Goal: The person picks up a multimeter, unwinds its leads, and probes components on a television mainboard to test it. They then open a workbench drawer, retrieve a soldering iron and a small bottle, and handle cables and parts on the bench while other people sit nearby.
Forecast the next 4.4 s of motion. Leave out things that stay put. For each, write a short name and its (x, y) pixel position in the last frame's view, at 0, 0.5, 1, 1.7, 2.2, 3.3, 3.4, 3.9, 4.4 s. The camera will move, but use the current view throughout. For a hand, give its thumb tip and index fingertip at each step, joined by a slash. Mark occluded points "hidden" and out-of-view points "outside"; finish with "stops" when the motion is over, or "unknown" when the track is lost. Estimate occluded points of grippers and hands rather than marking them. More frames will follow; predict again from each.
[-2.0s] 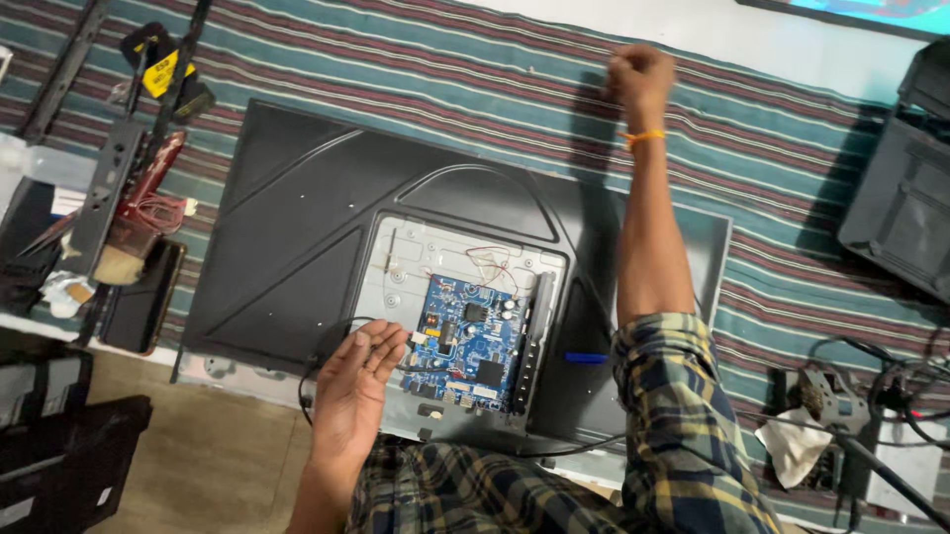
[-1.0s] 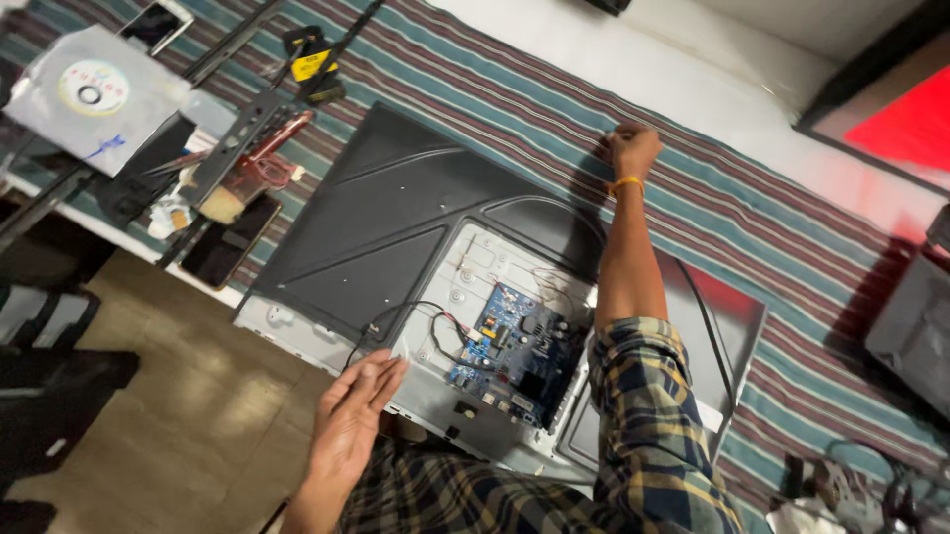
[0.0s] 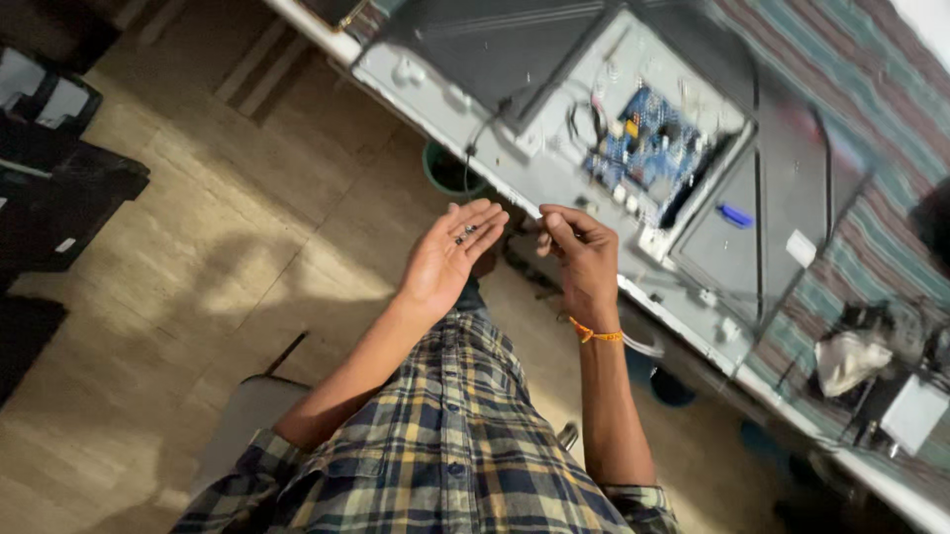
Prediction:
small dark screws: (465, 233) (428, 319) (469, 346) (571, 386) (575, 402) (585, 399) (581, 394) (559, 373) (538, 352)
left hand: (449, 207)/(485, 206) (416, 294)/(449, 293) (468, 319)/(494, 324) (573, 361)/(590, 365) (576, 376)/(590, 379) (592, 389)/(606, 388) (585, 399)/(590, 383) (583, 395)/(587, 383) (537, 333)/(552, 331)
right hand: (552, 215)/(542, 207) (516, 329)/(514, 314) (550, 366)/(539, 371) (635, 431)/(630, 427) (783, 467)/(785, 459) (610, 397)/(607, 398) (613, 407)/(610, 407) (663, 410)/(662, 400) (550, 350)/(548, 343)

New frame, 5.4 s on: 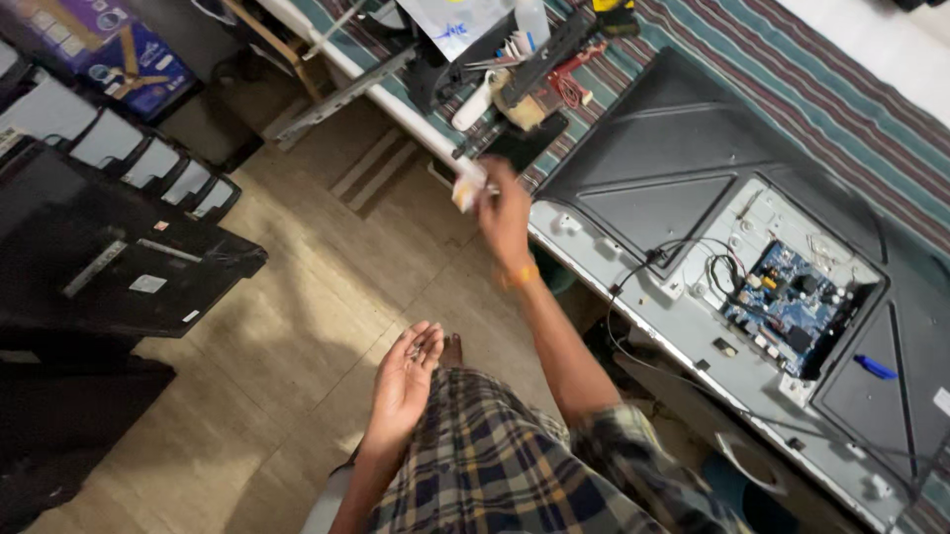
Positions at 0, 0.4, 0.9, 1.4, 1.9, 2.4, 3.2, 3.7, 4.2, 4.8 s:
small dark screws: (416, 353) (404, 362) (416, 325) (405, 332) (434, 314) (567, 318) outside hidden hidden hidden
coil of thin red wire: (568, 89) (569, 85) (570, 81) (570, 78) (637, 102) (676, 365) outside outside outside outside
left hand: (405, 333)/(421, 327) (394, 348)/(411, 343) (407, 307)/(427, 306) (397, 315)/(416, 311) (428, 296)/(447, 295) (550, 280)/(587, 300) outside outside outside outside
right hand: (488, 195)/(484, 172) (511, 295)/(508, 290) (464, 290)/(468, 285) (564, 81)/(576, 53) (644, 77)/(643, 79) (689, 354)/(679, 329) outside outside outside outside

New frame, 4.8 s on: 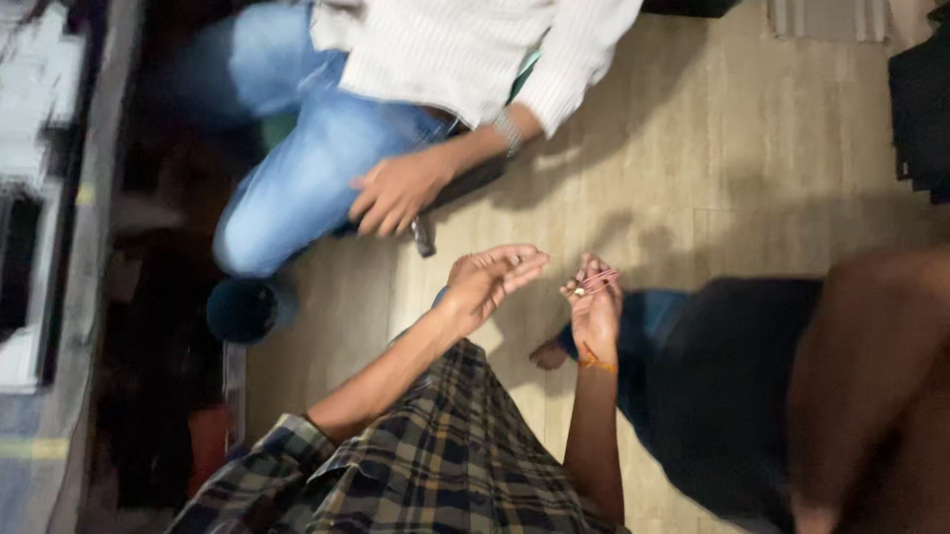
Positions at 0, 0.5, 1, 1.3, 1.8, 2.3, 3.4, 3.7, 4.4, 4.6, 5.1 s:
coil of thin red wire: (594, 280) (726, 121) outside outside outside outside outside outside outside outside outside
left hand: (512, 262)/(532, 255) (653, 99)/(669, 103) outside outside outside outside outside outside outside outside outside
right hand: (594, 270)/(588, 260) (739, 109)/(732, 112) outside outside outside outside outside outside outside outside outside

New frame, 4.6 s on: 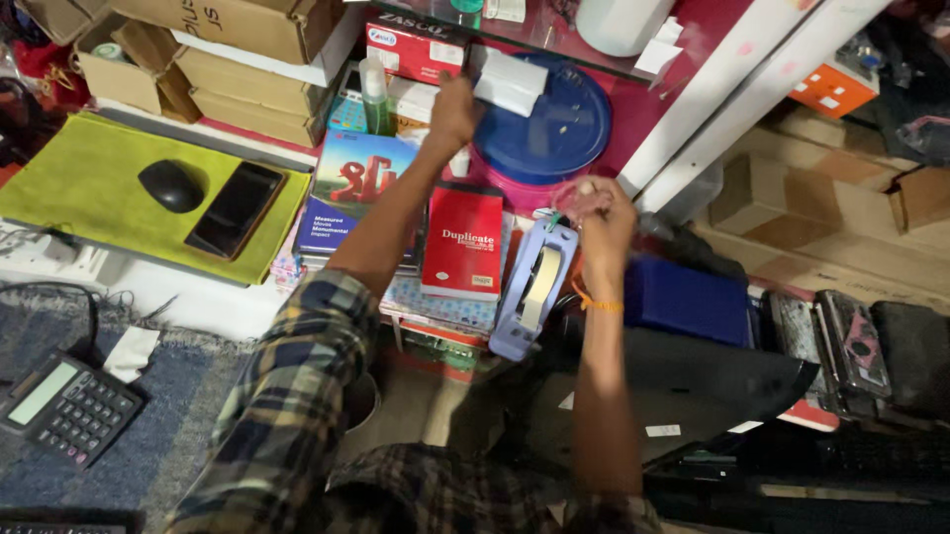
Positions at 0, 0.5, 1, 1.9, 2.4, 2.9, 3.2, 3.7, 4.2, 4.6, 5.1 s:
coil of thin red wire: (580, 199) (550, 247) (486, 305) (501, 428) (442, 405) (389, 411) (362, 418) (317, 474) outside outside hidden
left hand: (487, 99)/(472, 72) (447, 128)/(444, 130) (497, 314)/(482, 290) (494, 429)/(491, 413) (436, 413)/(436, 404) (371, 430)/(377, 425) (295, 464)/(284, 468) outside outside outside outside
right hand: (584, 197)/(576, 184) (542, 227)/(535, 225) (495, 301)/(483, 267) (513, 410)/(491, 420) (449, 401)/(442, 397) (396, 420)/(387, 412) (368, 413)/(351, 403) (322, 461)/(304, 458) outside outside outside

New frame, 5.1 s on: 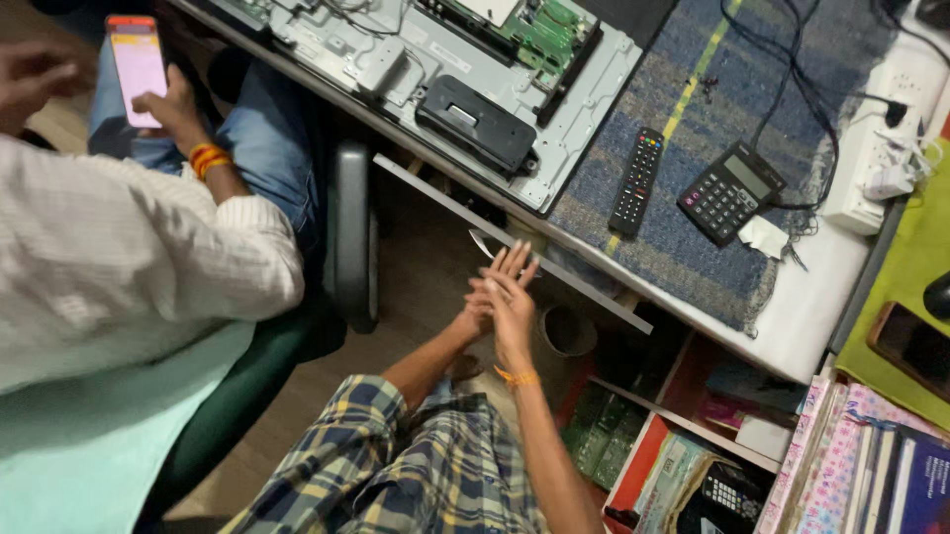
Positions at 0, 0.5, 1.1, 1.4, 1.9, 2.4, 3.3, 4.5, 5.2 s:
left hand: (528, 290)/(541, 250) (418, 405)/(408, 394) outside outside outside outside outside outside outside
right hand: (490, 279)/(484, 268) (484, 361)/(481, 350) (200, 497)/(204, 488) (48, 503)/(60, 493) outside outside outside outside outside

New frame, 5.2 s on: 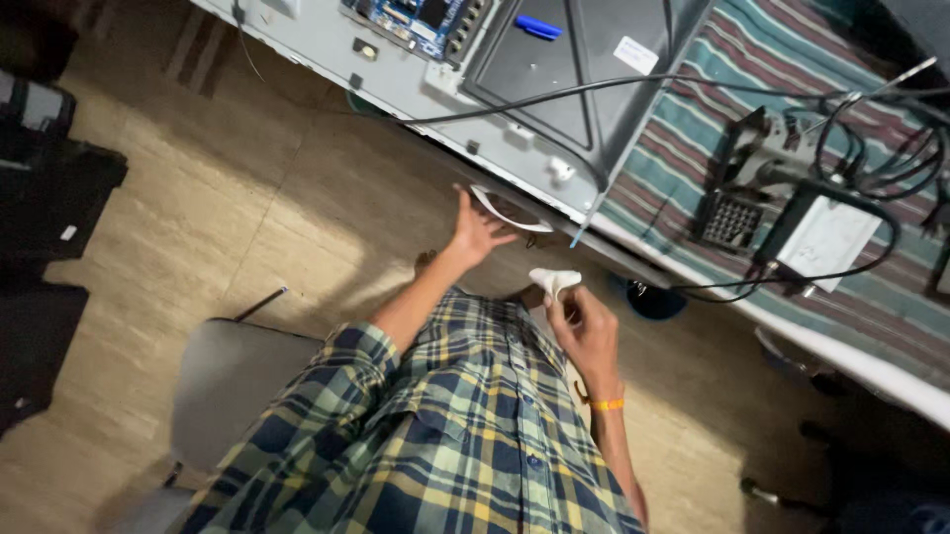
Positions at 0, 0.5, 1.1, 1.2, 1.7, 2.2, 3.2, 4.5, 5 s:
grey workbench tool drawer: (509, 211) (465, 265) (451, 275) (460, 264) (546, 199) stops
crumpled white cloth: (555, 283) (457, 245) hidden hidden hidden hidden hidden hidden hidden
grey soldering stand with gooseneck: (760, 175) (760, 175) (760, 175) (760, 175) (744, 195) (741, 232) (846, 234) (888, 269) (925, 264)
black power cord: (594, 86) (594, 86) (594, 86) (594, 86) (594, 86) (594, 86) (784, 11) outside (162, 192)
flat white and black electronic box: (825, 240) (825, 240) (825, 240) (825, 240) (825, 240) (825, 240) hidden (833, 260) (852, 265)
left hand: (454, 174)/(497, 186) (436, 237)/(445, 246) (396, 245)/(398, 250) (394, 229)/(397, 240) (428, 222)/(434, 229) (780, 130)/(803, 55) outside/(793, 16) outside (105, 149)/(115, 145)
right hand: (548, 298)/(560, 302) (473, 244)/(480, 235) (581, 259)/(590, 248) (658, 244)/(693, 244) (685, 222)/(752, 231) (674, 266)/(746, 259) (741, 261)/(820, 273) (785, 286)/(897, 322) (666, 203)/(676, 192)

